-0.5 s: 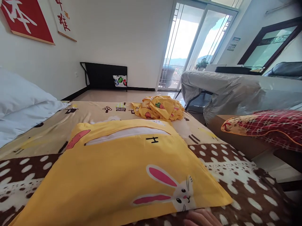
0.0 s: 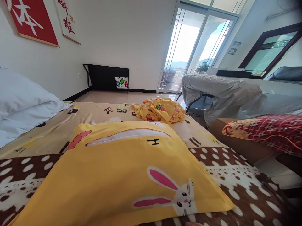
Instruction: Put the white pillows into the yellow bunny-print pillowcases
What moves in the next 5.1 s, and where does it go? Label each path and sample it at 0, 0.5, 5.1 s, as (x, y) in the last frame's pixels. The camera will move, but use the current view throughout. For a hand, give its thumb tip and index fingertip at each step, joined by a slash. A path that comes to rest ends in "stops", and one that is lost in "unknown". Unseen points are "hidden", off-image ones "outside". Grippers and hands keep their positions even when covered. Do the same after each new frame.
pillow in yellow bunny-print pillowcase: (126, 168) (126, 168) (130, 156)

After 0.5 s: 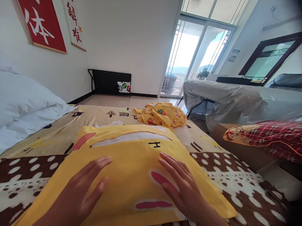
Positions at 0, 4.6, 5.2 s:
pillow in yellow bunny-print pillowcase: (130, 171) (131, 160) (130, 159)
left hand: (113, 173)/(119, 150) (96, 130)/(92, 132) (113, 143)/(117, 134)
right hand: (162, 182)/(157, 161) (175, 128)/(174, 130) (133, 141)/(136, 132)

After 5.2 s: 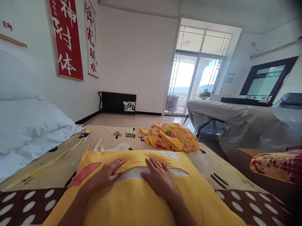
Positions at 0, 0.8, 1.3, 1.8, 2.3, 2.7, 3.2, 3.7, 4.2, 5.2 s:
pillow in yellow bunny-print pillowcase: (139, 196) (127, 205) (123, 205) (122, 206) (121, 206) (121, 206) (121, 205) (119, 207) (118, 209) (120, 208)
left hand: (120, 173)/(124, 161) (96, 179)/(93, 182) unknown
right hand: (143, 172)/(145, 159) (116, 206)/(111, 200) (99, 183)/(99, 187) (97, 184)/(98, 186) (93, 183)/(97, 184) (96, 180)/(99, 183) (97, 179)/(96, 181) (96, 176)/(94, 178) (103, 175)/(101, 178) (117, 172)/(116, 175)

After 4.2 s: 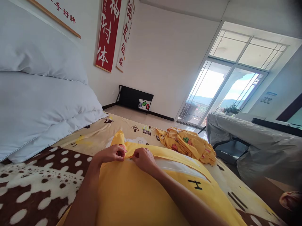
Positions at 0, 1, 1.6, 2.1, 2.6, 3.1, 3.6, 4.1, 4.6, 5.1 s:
pillow in yellow bunny-print pillowcase: (149, 188) (150, 188) (151, 189) (150, 189) (152, 190) (160, 189) (172, 190) (174, 188) (178, 187) (183, 187)
left hand: (123, 160)/(121, 160) (130, 157)/(127, 161) (145, 153)/(147, 158) (147, 151)/(145, 157) (155, 156)/(144, 160) (153, 154)/(147, 161) (175, 159)/(176, 161) (174, 156)/(174, 160) (184, 162)/(175, 166) (183, 159)/(174, 164)
right hand: (136, 158)/(133, 160) (147, 160)/(145, 162) (151, 160)/(149, 162) (156, 159)/(155, 161) (171, 162)/(167, 164) (179, 165)/(177, 168) (180, 165)/(175, 166) (185, 170)/(177, 163) (195, 171)/(190, 174) (211, 177)/(207, 179)

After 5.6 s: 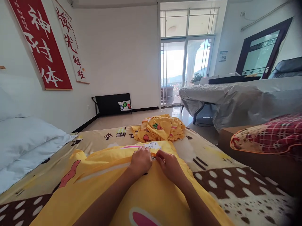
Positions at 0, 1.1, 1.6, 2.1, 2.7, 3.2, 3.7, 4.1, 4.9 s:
pillow in yellow bunny-print pillowcase: (131, 187) (133, 193) stops
left hand: (149, 153)/(149, 154) (158, 161)/(150, 162) (154, 160)/(151, 165) (155, 159)/(151, 166) (154, 160)/(151, 166) (154, 160)/(151, 166) (156, 162)/(152, 168) (154, 161)/(150, 167) (143, 166)/(138, 168)
right hand: (158, 157)/(157, 161) (163, 161)/(164, 163) (162, 162)/(162, 166) (166, 162)/(165, 163) (164, 165)/(166, 172) (162, 164)/(164, 169) (166, 163)/(168, 164) (164, 165)/(163, 165) (169, 164)/(166, 165)

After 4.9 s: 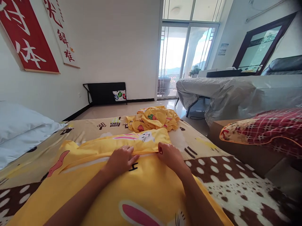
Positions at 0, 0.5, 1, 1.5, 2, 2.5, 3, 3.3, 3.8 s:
pillow in yellow bunny-print pillowcase: (125, 181) (122, 180) (121, 181) (122, 179) (118, 180) (109, 182) (105, 183) (106, 184) (107, 185)
left hand: (137, 155)/(132, 157) (89, 164)/(88, 167) (81, 164)/(81, 168) (110, 148)/(111, 141) (77, 163)/(81, 156) (72, 164)/(76, 158) (76, 170)/(83, 159) stops
right hand: (162, 152)/(160, 153) (160, 155)/(158, 155) (156, 152)/(153, 149) (129, 170)/(133, 152) (151, 154)/(156, 162) (153, 144)/(155, 143) (73, 166)/(78, 152) (84, 164)/(89, 150) (107, 158)/(110, 142)

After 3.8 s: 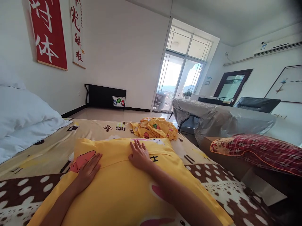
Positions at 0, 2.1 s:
right hand: (131, 155)/(131, 142) (176, 164)/(176, 161)

